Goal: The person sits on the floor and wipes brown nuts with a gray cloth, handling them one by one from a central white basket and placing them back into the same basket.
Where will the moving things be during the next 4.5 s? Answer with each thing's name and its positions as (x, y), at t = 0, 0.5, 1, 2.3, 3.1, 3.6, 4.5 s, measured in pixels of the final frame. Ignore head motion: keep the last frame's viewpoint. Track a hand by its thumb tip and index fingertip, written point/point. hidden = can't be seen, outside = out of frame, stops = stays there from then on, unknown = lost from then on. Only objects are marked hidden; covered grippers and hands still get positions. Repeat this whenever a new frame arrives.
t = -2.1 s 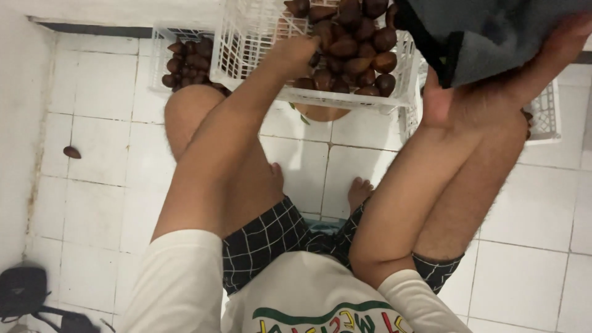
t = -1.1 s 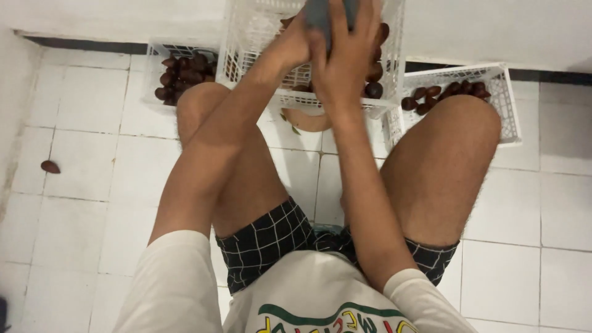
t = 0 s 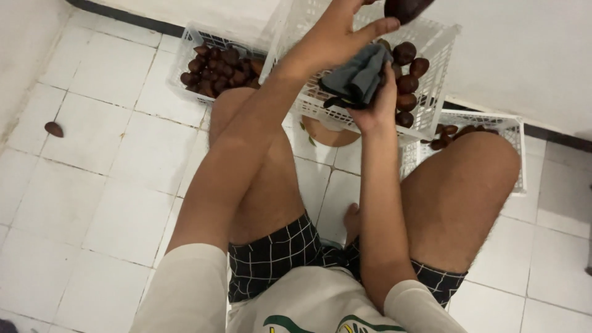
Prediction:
gray cloth: (356, 78) (548, 71) (504, 147) (447, 67) (419, 54) (425, 43) (468, 41)
dark brown pointed nut (salak fruit): (406, 7) (400, 31) (396, 43) (400, 43) (399, 28) (391, 25) (447, 29)
left hand: (394, 25)/outside (396, 47)/(410, 14) (392, 67)/(397, 25) (393, 69)/(412, 12) (403, 48)/(420, 15) (402, 46)/(428, 19) (445, 46)/(469, 25)
right hand: (390, 58)/(361, 50) (589, 91)/outside (427, 161)/(425, 141) (420, 99)/(463, 48) (429, 58)/(437, 23) (424, 56)/(441, 17) (479, 53)/(489, 20)

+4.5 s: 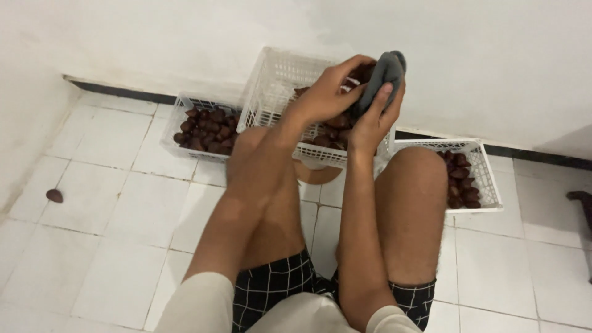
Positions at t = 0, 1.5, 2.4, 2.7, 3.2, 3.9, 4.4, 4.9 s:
gray cloth: (382, 80) (367, 87) (352, 94) (353, 103) (360, 90) (361, 93) (350, 95) (342, 96)
dark brown pointed nut (salak fruit): (364, 73) (349, 79) (340, 95) (343, 90) (344, 91) (343, 91) (330, 87) hidden
left hand: (366, 85)/(380, 69) (346, 78)/(358, 66) (343, 98)/(346, 80) (344, 101)/(341, 77) (348, 110)/(349, 76) (343, 90)/(347, 78) (328, 72)/(328, 78) (331, 73)/(334, 78)
right hand: (389, 87)/(395, 64) (367, 87)/(374, 62) (358, 84)/(361, 74) (359, 85)/(360, 80) (358, 84)/(367, 70) (365, 83)/(365, 74) (336, 87)/(349, 79) (323, 96)/(342, 73)

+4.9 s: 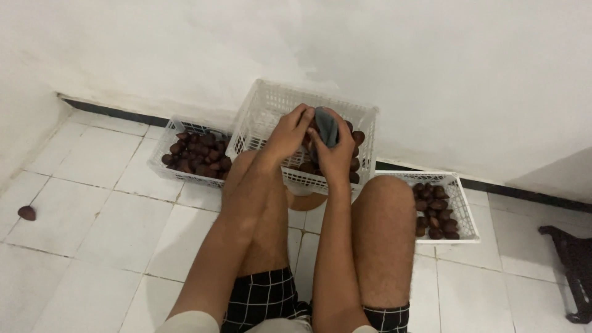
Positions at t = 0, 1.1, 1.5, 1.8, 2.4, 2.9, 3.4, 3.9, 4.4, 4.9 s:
gray cloth: (327, 127) (336, 125) (330, 141) (334, 128) (325, 132) (305, 130) (302, 148) (302, 146) (299, 145) (335, 146)
dark brown pointed nut (salak fruit): hidden (323, 120) (319, 114) (323, 125) (304, 125) (276, 123) (221, 97) (207, 175) (209, 169) hidden
left hand: (316, 106)/(319, 111) (320, 140)/(329, 109) (324, 122)/(320, 94) (326, 134)/(327, 116) (300, 109)/(302, 115) (282, 138)/(283, 110) (228, 107)/(215, 87) (204, 168)/(205, 178) (202, 160)/(205, 167) (269, 99)/(271, 91)
right hand: (309, 126)/(326, 107) (344, 121)/(346, 105) (342, 127)/(336, 126) (341, 114)/(342, 116) (333, 122)/(339, 118) (300, 128)/(304, 109) (298, 142)/(305, 136) (299, 141)/(302, 137) (294, 141)/(300, 134) (347, 139)/(355, 143)

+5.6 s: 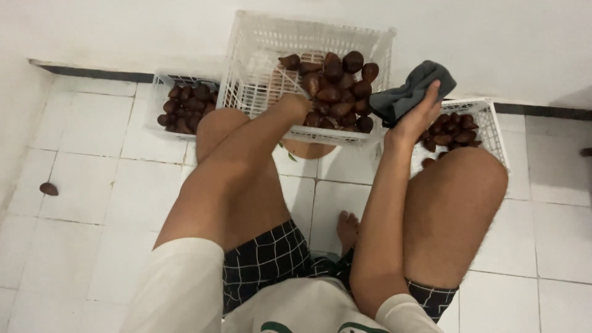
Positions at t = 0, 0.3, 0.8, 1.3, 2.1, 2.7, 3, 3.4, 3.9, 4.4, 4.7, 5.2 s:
gray cloth: (412, 93) (415, 72) (280, 64) (350, 2) (355, 17) (339, 24) (355, 12) (335, 14) (335, 19) (340, 16) (349, 17) (354, 13)
reddish-brown pointed nut (salak fruit): hidden (323, 79) (323, 56) (322, 14) (334, 21) (307, 33) (326, 23) (309, 29) (304, 27) stops
left hand: (302, 122)/(304, 111) (321, 94)/(317, 78) (302, 22)/(307, 22) (332, 12)/outside (345, 35)/outside (326, 28)/outside (326, 22)/outside (302, 13)/(320, 6) (292, 10)/(319, 8) (303, 13)/(319, 13) (301, 14)/(319, 20) (311, 27)/(320, 16)
right hand: (438, 77)/(433, 77) (432, 52)/(435, 42) (266, 45)/(246, 33) outside (360, 13)/outside (333, 28)/outside (354, 7)/outside (325, 28)/outside (325, 29)/outside (328, 27)/outside (339, 24)/outside (342, 22)/outside

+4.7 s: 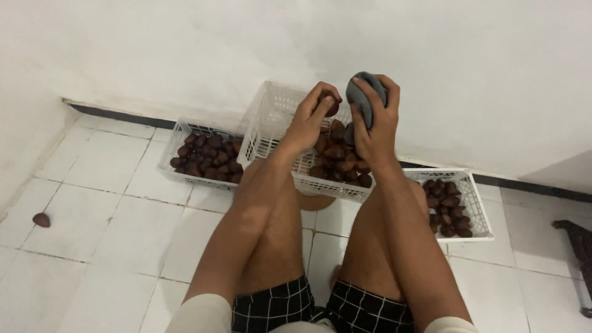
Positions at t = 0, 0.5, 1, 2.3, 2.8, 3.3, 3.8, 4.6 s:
left hand: (328, 92)/(340, 97) (334, 102)/(341, 95) (338, 102)/(341, 103) (339, 103)/(335, 101) (337, 108)/(332, 88) (346, 106)/(335, 83) (347, 109)/(327, 89) (346, 114)/(335, 89)

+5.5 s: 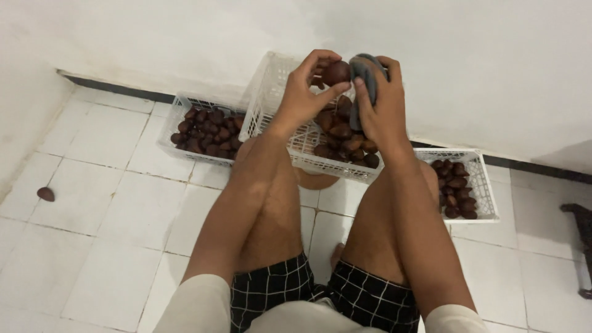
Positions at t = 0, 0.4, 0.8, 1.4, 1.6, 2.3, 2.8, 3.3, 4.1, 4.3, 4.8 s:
gray cloth: (364, 81) (357, 111) (353, 165) (354, 166) (353, 166) (354, 167) (355, 165) (366, 132) (378, 131) (369, 130) (352, 126)
reddish-brown pointed nut (salak fruit): (336, 73) (262, 69) (178, 110) (213, 150) (210, 149) hidden hidden hidden hidden hidden hidden
brown pointed nut (salak fruit): hidden hidden hidden hidden hidden hidden hidden hidden (317, 123) (309, 110) (311, 87)
left hand: (349, 85)/(340, 61) (278, 75)/(270, 74) (170, 95)/(169, 109) (207, 144)/(213, 148) (212, 141)/(216, 150) (206, 95)/(206, 98) (277, 113)/(275, 111) (319, 154)/(311, 147) (312, 137)/(311, 134) (313, 119)/(309, 118) (327, 95)/(319, 87)
right hand: (359, 77)/(357, 58) (347, 116)/(343, 97) (348, 172)/(346, 153) (347, 168)/(346, 155) (347, 168)/(347, 156) (348, 172)/(346, 158) (342, 162)/(341, 157) (353, 130)/(353, 122) (367, 128)/(367, 124) (357, 127)/(359, 124) (341, 121)/(341, 114)

